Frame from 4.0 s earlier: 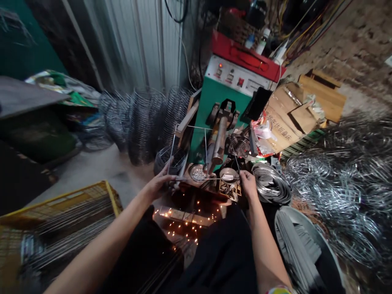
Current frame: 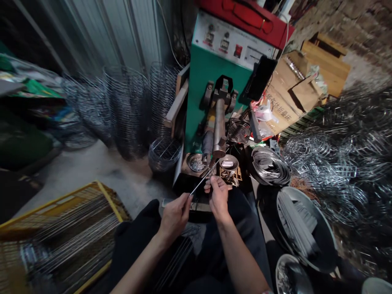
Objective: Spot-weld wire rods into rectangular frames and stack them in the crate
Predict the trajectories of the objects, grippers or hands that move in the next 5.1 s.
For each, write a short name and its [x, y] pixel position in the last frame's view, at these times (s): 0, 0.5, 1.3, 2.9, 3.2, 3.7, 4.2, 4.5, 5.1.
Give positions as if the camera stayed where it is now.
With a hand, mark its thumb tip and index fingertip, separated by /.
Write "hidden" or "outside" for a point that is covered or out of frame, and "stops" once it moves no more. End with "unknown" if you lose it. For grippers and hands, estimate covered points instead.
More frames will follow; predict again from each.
rectangular wire frame: hidden hidden hidden [164, 287] [169, 279] [161, 219] [201, 215] [196, 274] [208, 235]
left hand: [191, 198]/[192, 204] [191, 194]/[190, 201] [195, 181]/[191, 189] outside [149, 291]/outside [181, 223]/[178, 225] outside outside/[134, 293] outside/[150, 262]
right hand: [212, 176]/[210, 181] [211, 172]/[209, 177] [217, 167]/[215, 176] [276, 273]/[279, 276] [305, 258]/[311, 262] [297, 241]/[301, 242] [299, 245]/[300, 245] [301, 243]/[303, 242] [326, 270]/[317, 253]

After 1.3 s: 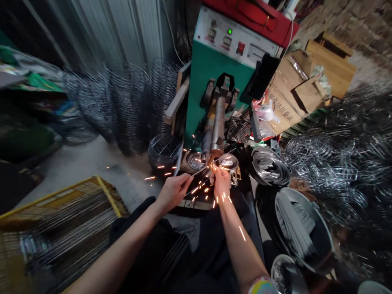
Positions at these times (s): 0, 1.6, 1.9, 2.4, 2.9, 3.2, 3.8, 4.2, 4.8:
rectangular wire frame: hidden [160, 282] [165, 275] [159, 216] [197, 213] [192, 271] [205, 232] [206, 232] [213, 229]
straight wire rod: hidden hidden hidden hidden hidden hidden [311, 248] [226, 225] [226, 221]
left hand: [193, 178]/[189, 187] outside [144, 285]/[137, 293] [178, 220]/[176, 221] outside outside/[130, 287] outside/[146, 258] outside/[154, 250] outside/[159, 251]
right hand: [215, 165]/[214, 174] [272, 272]/[275, 276] [302, 259]/[308, 263] [294, 241]/[298, 243] [296, 245]/[297, 246] [299, 244]/[301, 242] [322, 271]/[314, 254] [237, 268]/[227, 252] [230, 250]/[223, 236]

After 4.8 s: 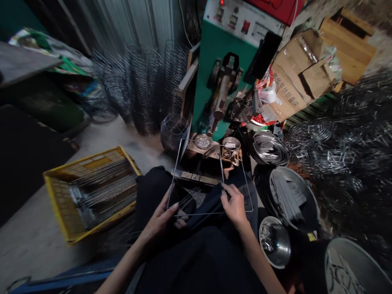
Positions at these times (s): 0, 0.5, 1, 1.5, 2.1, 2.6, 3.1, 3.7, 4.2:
rectangular wire frame: [211, 176] [213, 177] [212, 175] [211, 176] [210, 177] [211, 174] [211, 172] [210, 133] [207, 112]
straight wire rod: [222, 173] [215, 172] [216, 171] [232, 176] [211, 176] [213, 172] [213, 171] [211, 133] [209, 113]
left hand: [181, 203]/[172, 188] [184, 205]/[174, 189] [185, 203]/[174, 187] [183, 205]/[173, 188] [175, 208]/[166, 190] [177, 206]/[167, 187] [178, 202]/[168, 185] [184, 154]/[177, 141] [183, 127]/[176, 117]
right hand: [224, 191]/[219, 183] [217, 195]/[211, 185] [216, 195]/[210, 185] [229, 191]/[225, 182] [212, 219]/[210, 193] [215, 218]/[210, 194] [215, 214]/[210, 191] [213, 163]/[216, 147] [216, 134]/[218, 125]

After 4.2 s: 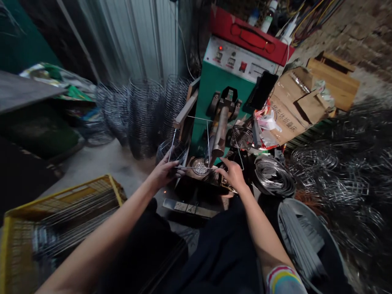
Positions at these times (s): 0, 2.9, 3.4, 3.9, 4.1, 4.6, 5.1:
rectangular wire frame: [206, 145] hidden [212, 202] [205, 194] [207, 194] [209, 182] [206, 175]
small metal pin: hidden [299, 288] [274, 251] [254, 246] [250, 239] [213, 186] [207, 178]
right hand: [216, 168]/[218, 157] [295, 282]/[290, 273] [276, 253]/[273, 252] [254, 244]/[258, 251] [251, 238]/[253, 245] [215, 183]/[216, 186] [209, 177]/[209, 179]

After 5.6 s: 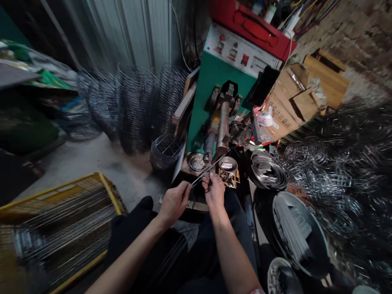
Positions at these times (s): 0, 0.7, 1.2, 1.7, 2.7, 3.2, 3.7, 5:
rectangular wire frame: [207, 171] [207, 169] [204, 172] [212, 169] [199, 177] hidden hidden hidden
rectangular wire frame: hidden hidden hidden hidden hidden outside outside [175, 256]
left hand: [190, 186]/[190, 192] [192, 185]/[192, 191] [192, 184]/[191, 188] [196, 173]/[196, 178] [188, 177]/[184, 181] unknown
right hand: [210, 172]/[211, 175] [211, 171]/[212, 173] [210, 169]/[211, 172] [218, 168]/[219, 174] [206, 237]/[210, 242] [194, 254]/[195, 255] [205, 250]/[205, 251] [294, 250]/[297, 251]

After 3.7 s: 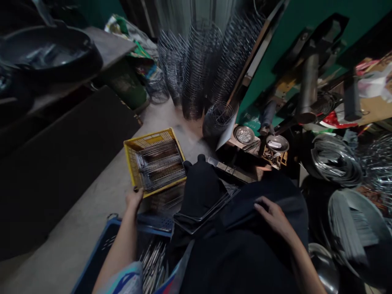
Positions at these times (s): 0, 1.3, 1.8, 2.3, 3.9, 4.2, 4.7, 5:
rectangular wire frame: [202, 212] [231, 198] [226, 187] [219, 197] hidden [270, 233] [271, 196] [265, 193]
straight wire rod: hidden hidden hidden hidden [371, 219] [351, 220] [277, 195] [268, 185]
left hand: [150, 180]/[149, 184] [227, 187]/[218, 188] [228, 172]/[220, 175] [227, 175]/[219, 179] unknown
right hand: [256, 204]/[254, 205] [340, 247]/[342, 249] [344, 246]/[346, 245] [356, 237]/[352, 230] [366, 230]/[363, 219] [348, 246]/[345, 226] [278, 241]/[274, 216] [270, 229]/[265, 209]

